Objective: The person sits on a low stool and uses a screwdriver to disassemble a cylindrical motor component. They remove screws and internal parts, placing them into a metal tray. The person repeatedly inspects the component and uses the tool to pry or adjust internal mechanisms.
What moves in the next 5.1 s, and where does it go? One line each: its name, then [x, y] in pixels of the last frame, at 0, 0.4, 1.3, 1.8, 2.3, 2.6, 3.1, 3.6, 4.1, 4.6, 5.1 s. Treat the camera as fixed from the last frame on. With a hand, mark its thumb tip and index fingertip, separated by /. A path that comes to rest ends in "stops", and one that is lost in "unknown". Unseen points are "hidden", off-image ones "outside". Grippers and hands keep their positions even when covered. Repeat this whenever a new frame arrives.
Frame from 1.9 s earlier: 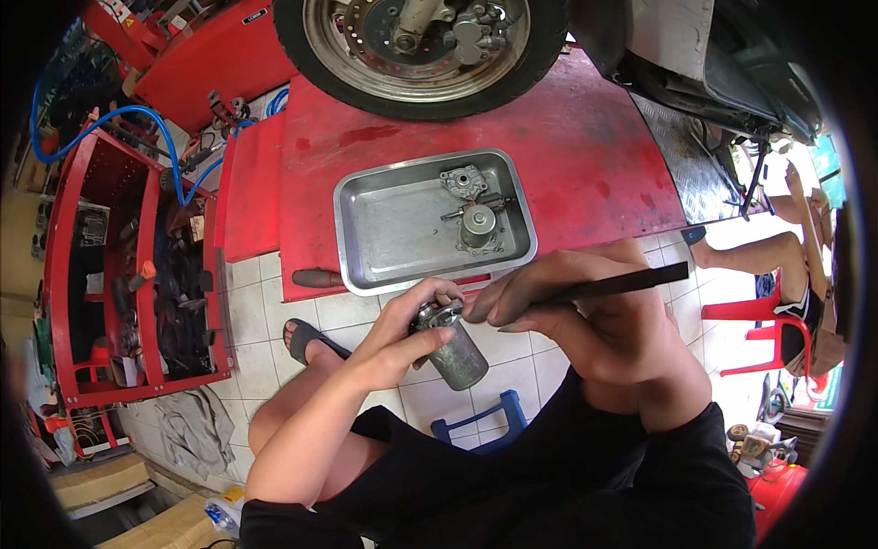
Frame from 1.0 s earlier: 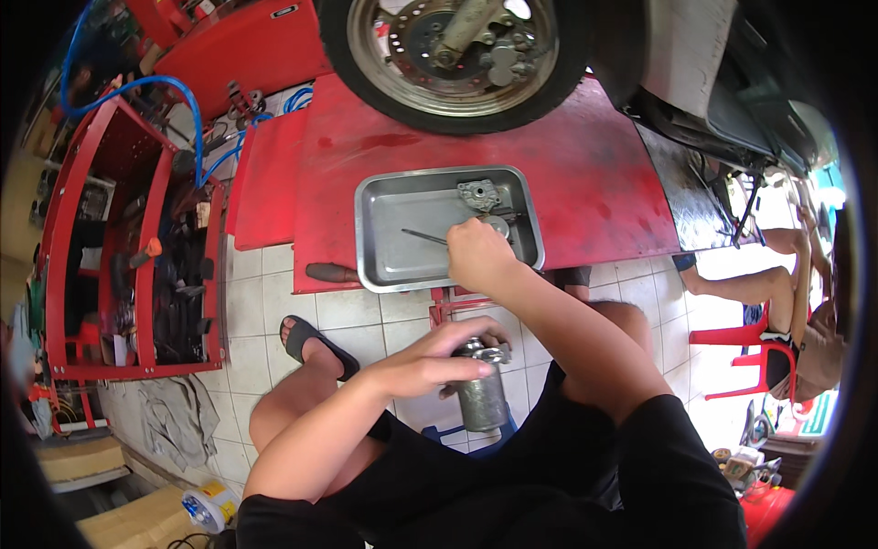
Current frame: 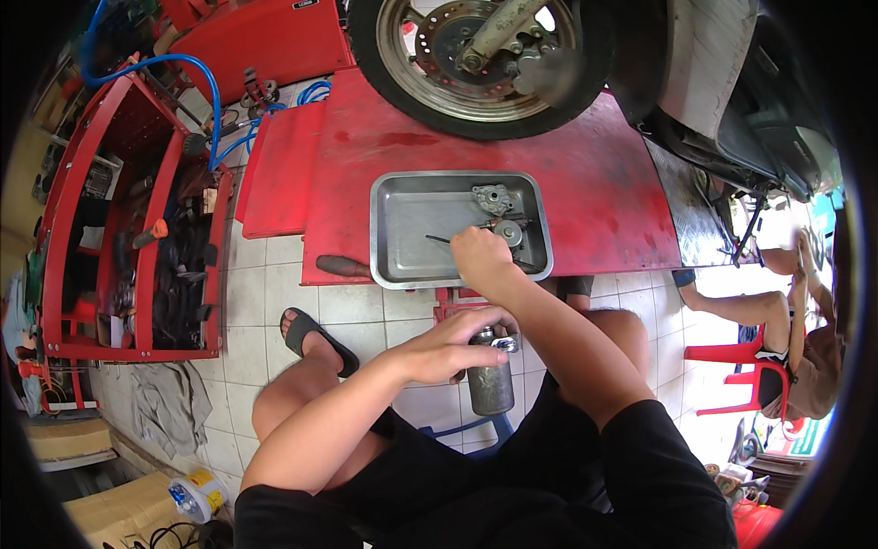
long black screwdriver shaft: [469, 248] [456, 232] [495, 295] [493, 303] [490, 305] [489, 307] [489, 322] [490, 336] [481, 317] [493, 316] [606, 278]
dark cylindrical starter motor: [490, 375] [493, 376] [488, 340] [492, 344] [491, 349] [485, 350] [472, 348] [480, 345] [484, 349] [484, 352] [487, 345]
left hand: [505, 360]/[519, 334] [509, 362]/[519, 338] [504, 333]/[503, 299] [506, 334]/[507, 298] [502, 330]/[507, 295] [496, 326]/[496, 296] [489, 327]/[484, 299] [495, 343]/[489, 289] [500, 347]/[493, 295] [495, 348]/[496, 301] [506, 335]/[499, 298]
right hand: [471, 257]/[466, 252] [464, 251]/[462, 242] [510, 312]/[500, 295] [508, 318]/[497, 299] [509, 314]/[499, 298] [505, 315]/[492, 298] [499, 322]/[487, 307] [498, 335]/[490, 315] [498, 332]/[493, 311] [493, 336]/[494, 300] [573, 282]/[567, 265]

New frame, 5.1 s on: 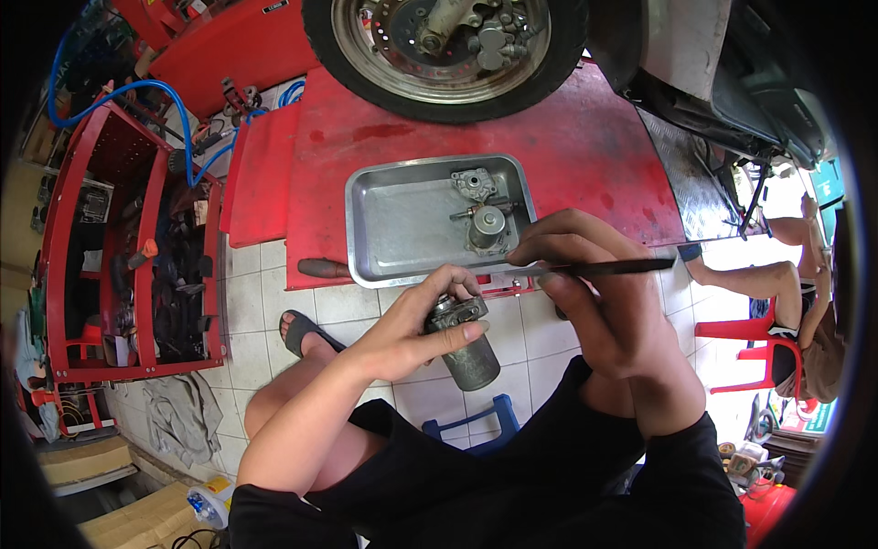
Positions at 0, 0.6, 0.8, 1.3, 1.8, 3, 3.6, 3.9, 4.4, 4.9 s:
long black screwdriver shaft: [583, 269] [589, 270] [588, 276] [583, 266] [588, 283] [581, 289] [567, 280] [564, 324] [537, 246] [552, 186]
dark cylindrical starter motor: [464, 344] [462, 341] [461, 342] [464, 337] [461, 337] [454, 334] [446, 327] [443, 322] [432, 275] [390, 218]
left hand: [481, 334]/[475, 293] [480, 326]/[471, 290] [479, 327]/[470, 290] [480, 331]/[467, 288] [478, 328]/[464, 288] [469, 323]/[455, 288] [457, 319]/[444, 283] [454, 316]/[438, 276] [440, 269]/[419, 235] [403, 219]/[382, 186]
right hand: [544, 275]/[535, 257] [574, 276]/[549, 279] [560, 290]/[540, 288] [516, 306]/[524, 271] [526, 309]/[522, 261] [541, 308]/[536, 302] [531, 295]/[528, 295] [513, 325]/[500, 326] [505, 254]/[499, 249] [526, 204]/[523, 194]

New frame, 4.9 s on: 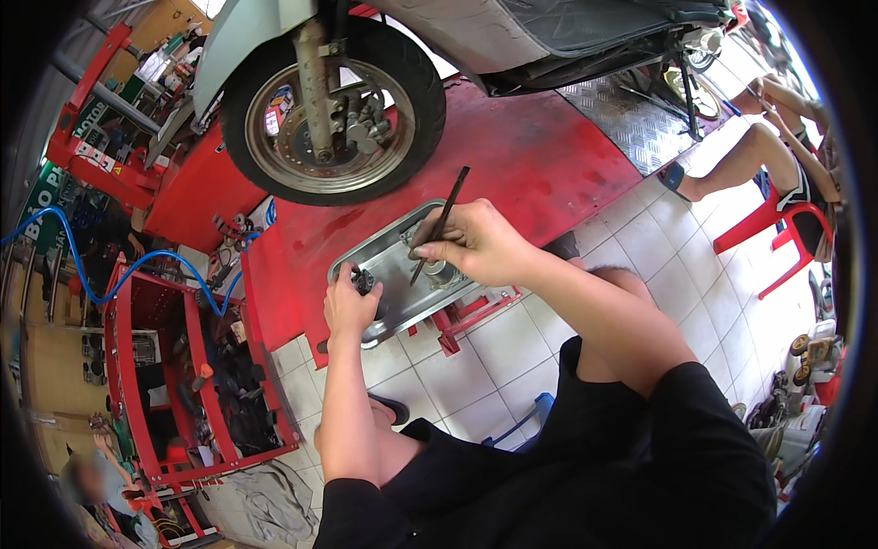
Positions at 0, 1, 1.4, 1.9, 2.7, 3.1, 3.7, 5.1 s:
long black screwdriver shaft: [440, 225] [494, 178] [525, 158] [483, 223] [440, 254] [449, 267] [435, 244] [429, 268]
cylindrical metal motor housing: [439, 272] [439, 272] [439, 272] [439, 272] [439, 272] [439, 272] [430, 272] [315, 335]
left hand: [377, 287]/[353, 269] [374, 289]/[358, 273] [380, 295]/[357, 278] [387, 307]/[360, 283] [455, 385]/[446, 360] [458, 391]/[450, 364] [456, 385]/[447, 359] [355, 320]/[329, 312]
right hand: [424, 250]/[421, 243] [481, 194]/[479, 188] [516, 159]/[514, 155] [479, 233]/[484, 220] [441, 270]/[448, 248] [432, 287]/[446, 254] [433, 259]/[458, 253] [438, 274]/[433, 263]

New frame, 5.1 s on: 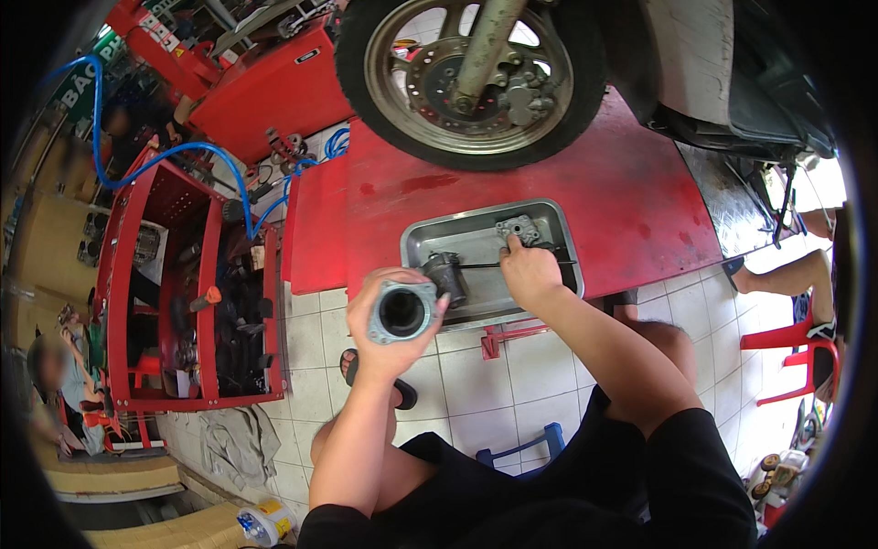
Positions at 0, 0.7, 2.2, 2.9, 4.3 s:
long black screwdriver shaft: [510, 265] [514, 208] [488, 337] [541, 384] [527, 191]
cylindrical metal motor housing: [402, 312] [432, 306] [479, 321] [484, 338] [479, 305]
motor armature with shaft: [540, 248] [521, 250] [488, 318] [487, 338] [483, 299]
left hand: [444, 304]/[418, 286] [473, 307]/[453, 291] [517, 326]/[501, 306] [514, 345]/[501, 319] [504, 310]/[488, 305]
right hand: [518, 274]/[515, 261] [518, 226]/[520, 224] [517, 321]/[499, 306] [504, 350]/[506, 339] [507, 245]/[517, 226]

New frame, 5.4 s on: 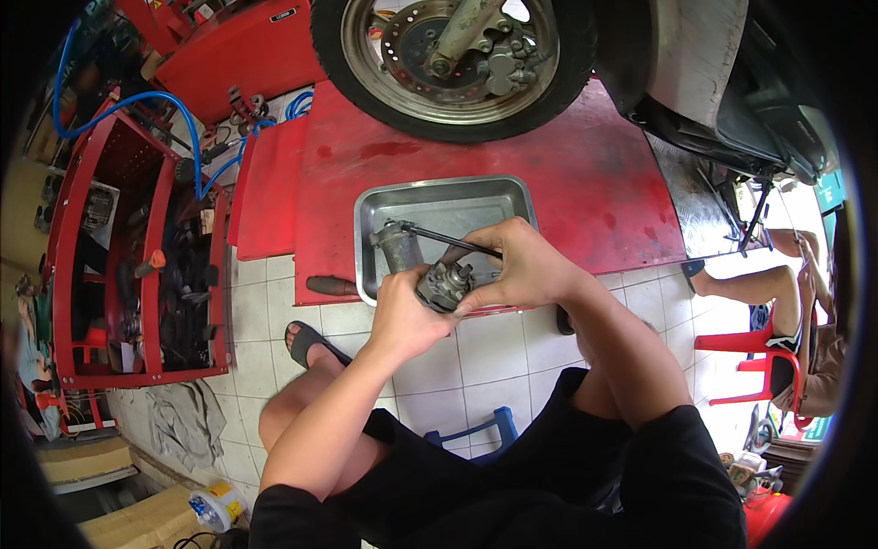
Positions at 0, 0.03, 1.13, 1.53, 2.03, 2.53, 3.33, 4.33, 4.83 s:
long black screwdriver shaft: [456, 242] [455, 242] [450, 262] [451, 264] [450, 265] [473, 249] [488, 307] [457, 253] [462, 270]
cylindrical metal motor housing: [438, 294] [437, 294] [430, 295] [432, 297] [430, 298] [432, 294] [442, 335] [439, 311] [456, 334]
cast metal motor end cap: [447, 283] [447, 283] [444, 290] [444, 290] [445, 291] [437, 280] [448, 306] [442, 270] [455, 297]
left hand: [465, 303]/[442, 283] [466, 303]/[442, 281] [455, 312]/[437, 278] [461, 313]/[441, 282] [458, 313]/[442, 286] [461, 302]/[446, 277] [453, 380]/[483, 340] [398, 234]/[471, 244] [415, 259]/[479, 278]
right hand: [473, 313]/[457, 262] [473, 313]/[456, 263] [464, 313]/[451, 267] [465, 316]/[452, 270] [465, 314]/[454, 269] [475, 300]/[461, 203] [473, 347]/[479, 303] [448, 269]/[456, 267] [459, 281]/[498, 290]

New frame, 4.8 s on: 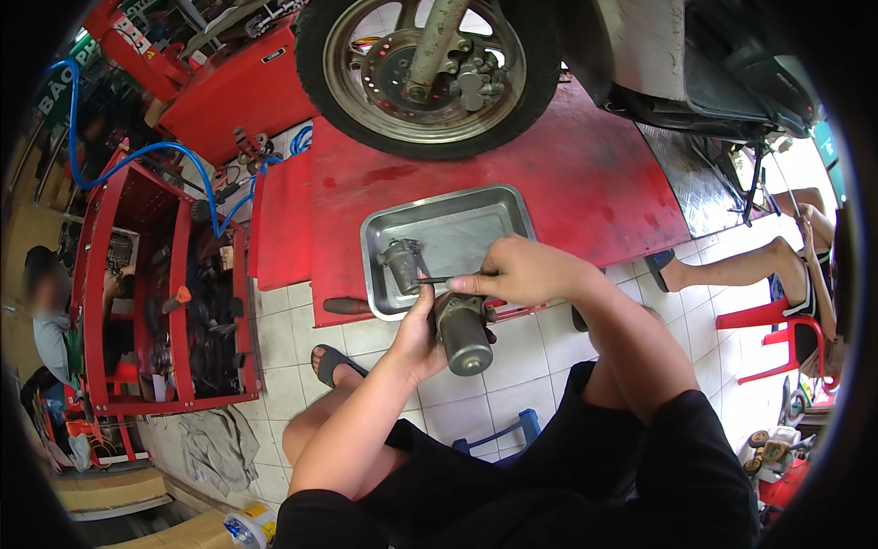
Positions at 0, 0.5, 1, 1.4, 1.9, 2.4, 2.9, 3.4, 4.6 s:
long black screwdriver shaft: [460, 279] [496, 218] [503, 238] [495, 252] [495, 206] [471, 240] [470, 243] [459, 267] [509, 263]
cylindrical metal motor housing: [464, 339] [470, 342] [452, 331] [465, 344] [459, 314] [481, 311] [472, 312] [469, 310] [454, 307]
cast metal motor end cap: [457, 305] [470, 312] [455, 299] [462, 303] [438, 292] [447, 291] [440, 290] stops
small metal screw: hidden [503, 278] [493, 264] [484, 254] [474, 240] [453, 288] [446, 291] hidden hidden
left hand: [418, 273]/[481, 285] [451, 301]/[494, 303] [426, 288]/[473, 287] [437, 292]/[486, 294] [418, 275]/[461, 273] [435, 280]/[454, 259] [429, 287]/[444, 257] [425, 284]/[441, 259] [418, 276]/[449, 271]
right hand: [455, 288]/[498, 293] [488, 235]/[518, 249] [496, 248]/[499, 238] [499, 258]/[495, 251] [482, 252]/[485, 235] [461, 292]/[462, 278] [458, 297]/[463, 283] [454, 288]/[460, 273] [491, 274]/[478, 263]

